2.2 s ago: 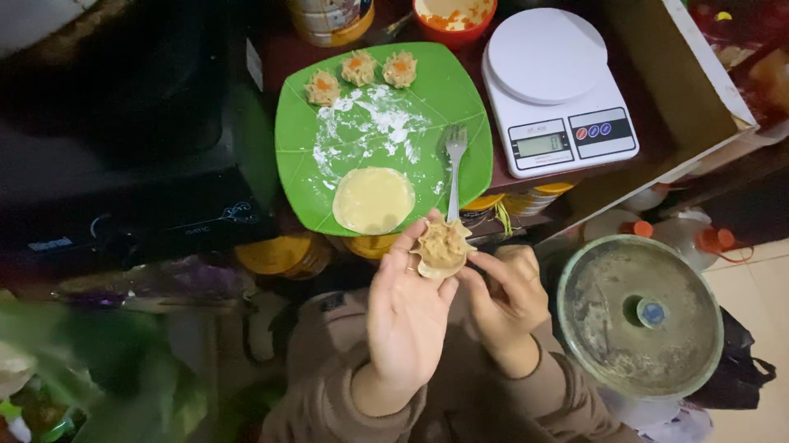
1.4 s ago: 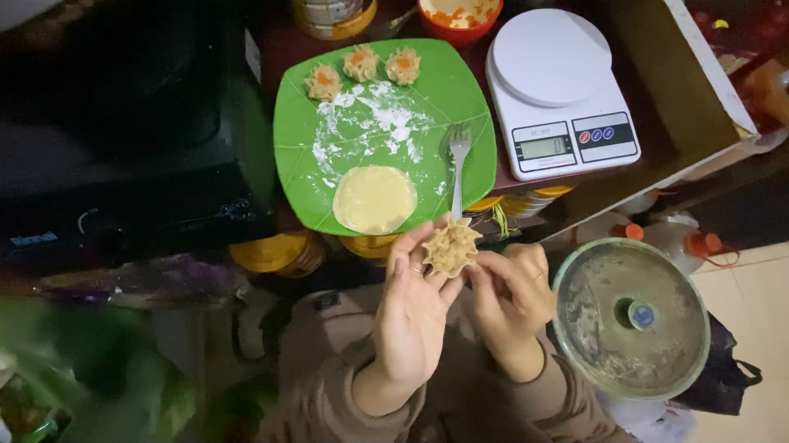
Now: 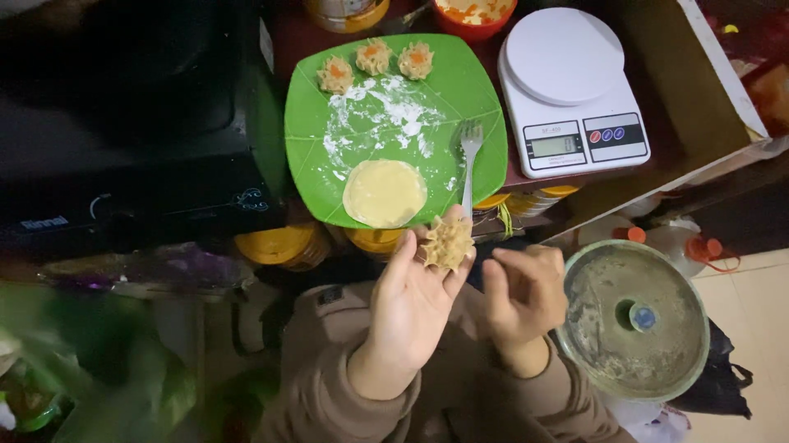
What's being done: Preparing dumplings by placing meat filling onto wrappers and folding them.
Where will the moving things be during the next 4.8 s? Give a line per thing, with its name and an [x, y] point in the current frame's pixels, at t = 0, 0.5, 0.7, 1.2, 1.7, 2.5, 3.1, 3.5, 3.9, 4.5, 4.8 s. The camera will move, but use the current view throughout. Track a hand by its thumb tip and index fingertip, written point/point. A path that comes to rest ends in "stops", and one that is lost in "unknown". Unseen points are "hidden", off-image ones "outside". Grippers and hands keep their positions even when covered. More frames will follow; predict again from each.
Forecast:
pleated meat dumpling: [446, 244] [424, 257] [417, 254] [390, 254] [377, 259] [373, 237] [376, 245] [384, 247] [362, 241] [366, 231] [360, 226]
metal fork: [469, 169] [469, 169] [482, 163] [542, 150] outside outside outside [568, 145] [441, 246] [423, 259] [428, 244]
left hand: [410, 236]/[433, 225] [401, 233]/[422, 224] [396, 232]/[422, 210] [369, 234]/[389, 218] [353, 241]/[373, 223] [350, 220]/[368, 203] [346, 226]/[374, 202] [359, 223]/[374, 214] [333, 220]/[348, 215] [340, 215]/[352, 211] [337, 213]/[346, 205]
right hand: [490, 258]/[499, 253] [469, 224]/[491, 201] [472, 229]/[505, 191] [540, 206]/[547, 183] outside outside outside [597, 155]/[613, 161] [481, 244]/[515, 230] [455, 253]/[506, 218] [458, 243]/[509, 211]

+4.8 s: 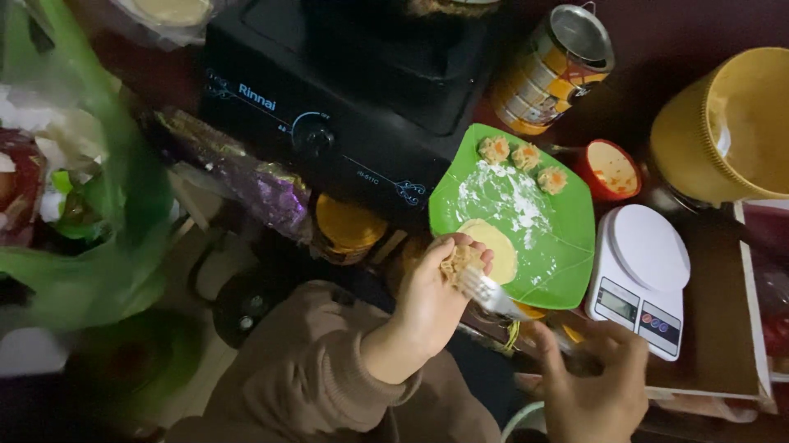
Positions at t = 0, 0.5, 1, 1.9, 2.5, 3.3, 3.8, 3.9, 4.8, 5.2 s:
pleated meat dumpling: [461, 263] [457, 263] [460, 271] [463, 267] [316, 262] [298, 266] [290, 273] [291, 273] [302, 284] [304, 276]
metal fork: [515, 313] [517, 307] [504, 313] [519, 315] [402, 278] [375, 275] [371, 261] [371, 268] [378, 273] [380, 273]
left hand: [450, 242]/[463, 241] [447, 240]/[463, 236] [448, 249]/[463, 247] [438, 258]/[465, 223] [289, 239]/[324, 213] [253, 248]/[297, 232] [244, 254]/[284, 235] [245, 255]/[288, 234] [275, 266]/[296, 240] [281, 259]/[293, 239]
right hand: [533, 327]/[589, 329] [541, 317]/[593, 331] [528, 324]/[580, 328] [507, 314]/[571, 303] [421, 276]/[472, 240] [387, 276]/[437, 213] [385, 273]/[436, 219] [385, 278]/[438, 221] [397, 277]/[452, 206] [400, 280]/[454, 208]

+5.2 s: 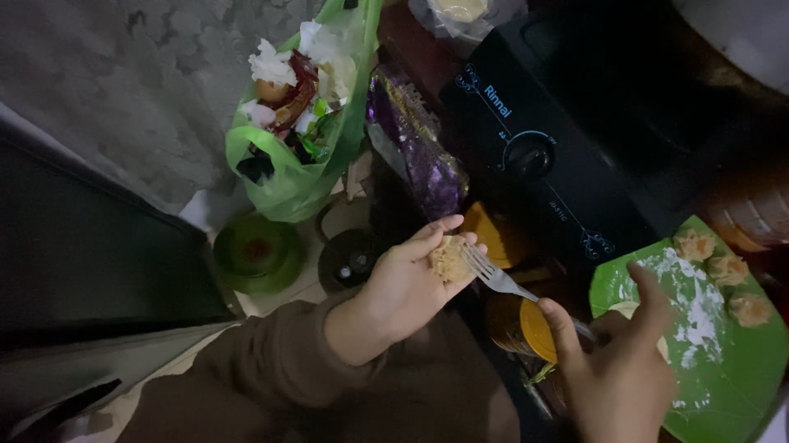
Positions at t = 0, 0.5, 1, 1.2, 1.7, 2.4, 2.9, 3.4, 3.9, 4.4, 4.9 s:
pleated meat dumpling: [450, 258] [457, 244] [451, 249] [449, 238] [449, 245] [452, 253] [455, 257] [454, 256] [449, 249] [452, 252] [445, 248]
metal fork: [523, 293] [519, 295] [536, 300] [520, 303] [506, 293] [516, 300] [511, 294] [522, 292] [518, 290] [533, 304] [572, 323]
left hand: [439, 234]/[457, 222] [447, 220]/[471, 215] [457, 217]/[465, 209] [436, 209]/[464, 207] [433, 218]/[464, 223] [440, 224]/[465, 224] [444, 227]/[470, 229] [444, 225]/[469, 225] [439, 218]/[471, 220] [445, 221]/[464, 218] [431, 217]/[461, 219]
right hand: [541, 309]/[639, 272] [543, 309]/[628, 283] [559, 314]/[646, 292] [539, 314]/[629, 290] [520, 302]/[602, 289] [533, 318]/[633, 314] [526, 311]/[625, 306] [530, 302]/[623, 299] [533, 303]/[626, 301] [550, 321]/[652, 315] [594, 336]/[699, 349]

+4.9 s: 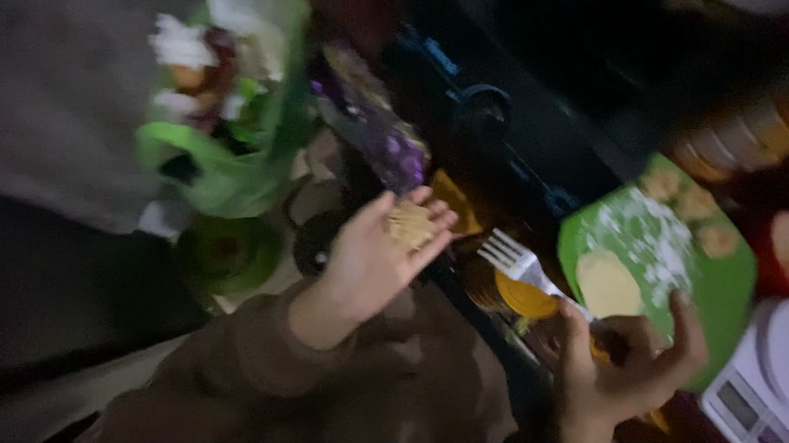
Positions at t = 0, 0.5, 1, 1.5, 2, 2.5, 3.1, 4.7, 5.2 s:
pleated meat dumpling: [409, 226] [404, 222] [420, 238] [424, 239] [429, 241] [427, 243] [429, 243] [418, 241] [442, 258]
metal fork: [547, 287] [578, 292] [499, 295] [483, 292] [492, 290] [500, 294] [484, 294] hidden hidden
left hand: [389, 196]/[423, 193] [388, 193]/[421, 193] [407, 207]/[432, 209] [418, 211]/[440, 212] [421, 213]/[445, 211] [421, 217]/[445, 213] [422, 220]/[445, 215] [418, 210]/[443, 213] [445, 229]/[468, 234]
right hand: [571, 297]/[676, 297] [595, 296]/[696, 305] [521, 307]/[611, 283] [500, 306]/[588, 275] [508, 301]/[605, 277] [515, 303]/[618, 284] [499, 306]/[592, 276] unknown

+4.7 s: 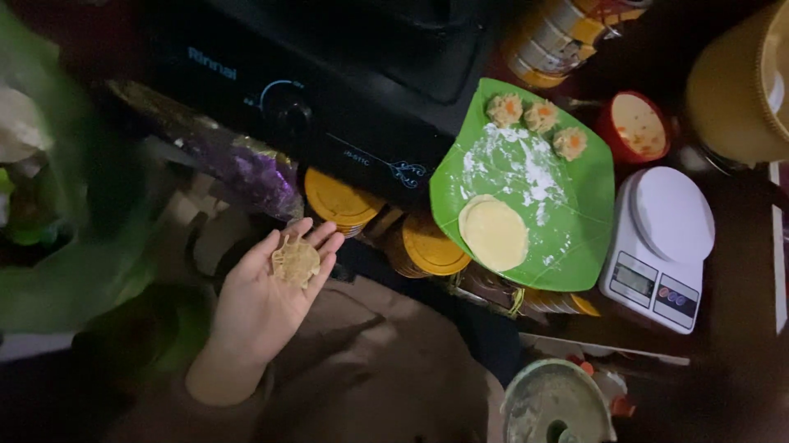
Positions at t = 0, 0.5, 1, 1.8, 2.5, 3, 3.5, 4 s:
pleated meat dumpling: [295, 262] [330, 266] [434, 291] [527, 270] [504, 240] [450, 243] [373, 245] [359, 261]
left hand: [278, 232]/[312, 221] [320, 237]/[348, 229] [429, 258]/[463, 264] [515, 236]/[552, 241] [495, 213]/[535, 213] [433, 203]/[473, 201] [348, 211]/[390, 199] [327, 228]/[363, 205]

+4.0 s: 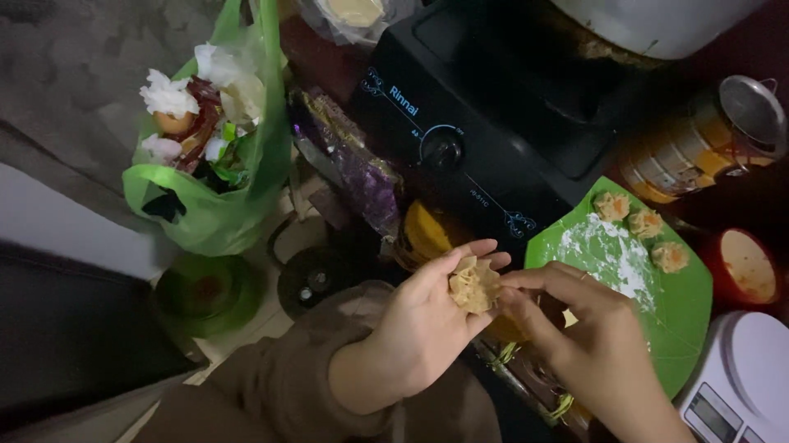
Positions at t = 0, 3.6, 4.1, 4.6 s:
pleated meat dumpling: [475, 285] [459, 237] [458, 234] [474, 262]
left hand: [456, 250]/[489, 244] [438, 206]/[472, 200] [436, 202]/[473, 199] [450, 228]/[491, 224]

